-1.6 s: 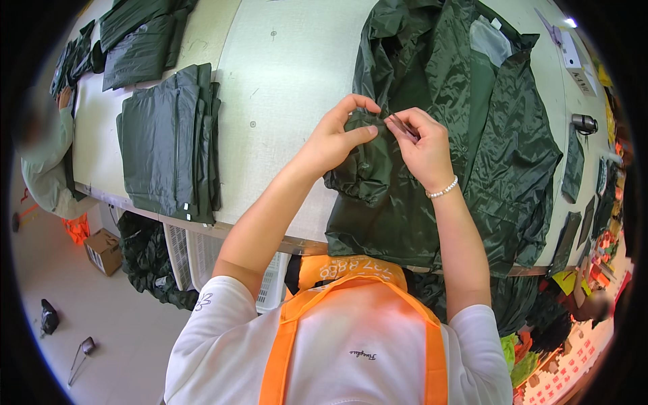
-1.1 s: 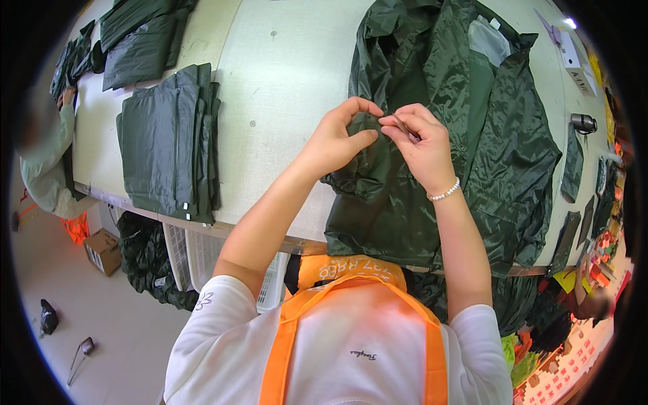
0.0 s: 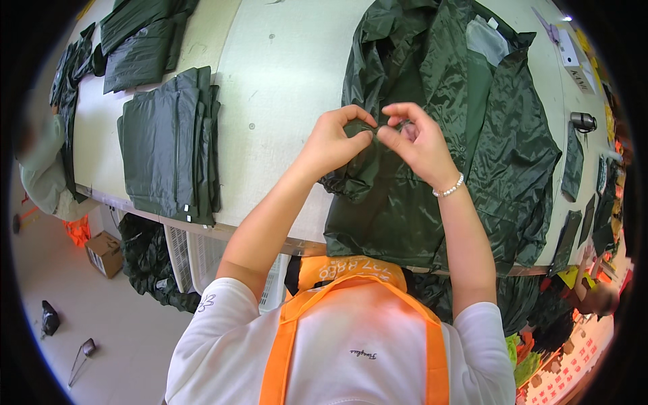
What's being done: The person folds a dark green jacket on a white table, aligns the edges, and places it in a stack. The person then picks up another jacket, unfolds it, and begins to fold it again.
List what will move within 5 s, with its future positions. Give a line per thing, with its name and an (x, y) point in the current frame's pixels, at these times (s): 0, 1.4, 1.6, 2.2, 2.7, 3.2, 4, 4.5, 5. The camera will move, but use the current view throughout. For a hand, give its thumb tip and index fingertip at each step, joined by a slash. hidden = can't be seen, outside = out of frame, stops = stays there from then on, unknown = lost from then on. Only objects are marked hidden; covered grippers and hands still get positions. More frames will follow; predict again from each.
small pink thread snips: (408, 131) (385, 131) (384, 130) (407, 131) (418, 113) (366, 162) (414, 170) (450, 182) (438, 192)
left hand: (364, 137)/(367, 130) (358, 109)/(362, 112) (360, 109)/(363, 113) (305, 184)/(304, 179) (336, 97)/(355, 102) (343, 105)/(336, 103) (357, 127)/(368, 134) (313, 150)/(306, 150) (336, 164)/(326, 147)
right hand: (383, 128)/(389, 120) (382, 132)/(387, 132) (377, 131)/(383, 130) (381, 127)/(397, 129) (400, 105)/(408, 122) (346, 149)/(366, 149) (382, 185)/(393, 172) (432, 172)/(443, 177) (420, 186)/(431, 191)

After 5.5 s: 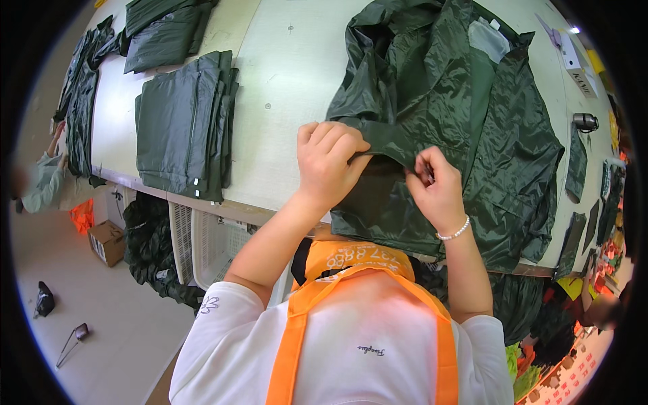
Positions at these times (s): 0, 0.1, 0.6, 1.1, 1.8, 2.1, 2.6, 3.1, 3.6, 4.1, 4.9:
dark green rain jacket: (456, 135) (455, 134) (456, 133) (454, 133) (447, 156) (447, 156) (450, 142) (452, 130) (480, 152) (471, 148) (469, 151)
small pink thread snips: (427, 173) (426, 164) (406, 164) (401, 162) (563, 216) (554, 223) (559, 235) stops
left hand: (365, 152)/(360, 150) (366, 152)/(360, 152) (372, 157)/(363, 155) (368, 155)/(358, 154) (353, 236)/(352, 237) (407, 232)/(402, 232) (417, 220)/(415, 216) (416, 220)/(413, 213) (456, 228)/(450, 230) (463, 229)/(460, 231) (464, 227)/(456, 234)
right hand: (410, 173)/(421, 164) (410, 168)/(420, 154) (396, 163)/(398, 161) (392, 161)/(396, 159) (556, 213)/(560, 212) (553, 223)/(555, 224) (514, 219)/(511, 211) (497, 221)/(495, 214) (479, 240)/(475, 246) (479, 237)/(476, 242) (464, 240)/(461, 242)

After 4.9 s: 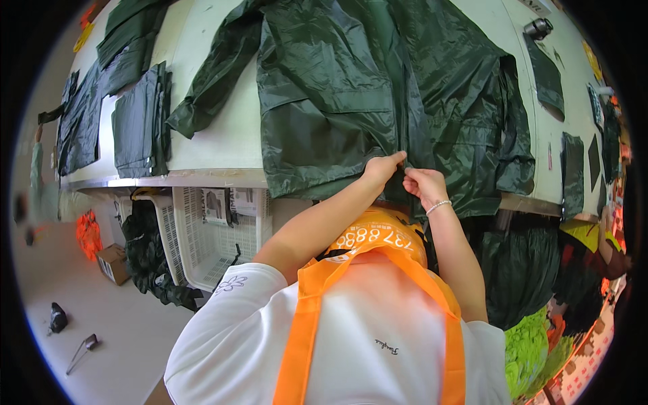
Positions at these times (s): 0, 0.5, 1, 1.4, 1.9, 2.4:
dark green rain jacket: (395, 79) (395, 78) (397, 81) (399, 81) (391, 76) (389, 99)
left hand: (405, 152)/(400, 164) (396, 151)/(397, 160) (387, 164)/(384, 170) (388, 164)/(386, 171) (396, 181)/(385, 176) (392, 218)/(376, 206)
right hand: (408, 166)/(406, 170) (412, 183)/(410, 184) (394, 170)/(397, 174) (397, 171)/(399, 175) (398, 174)/(398, 177) (407, 130)/(403, 127)

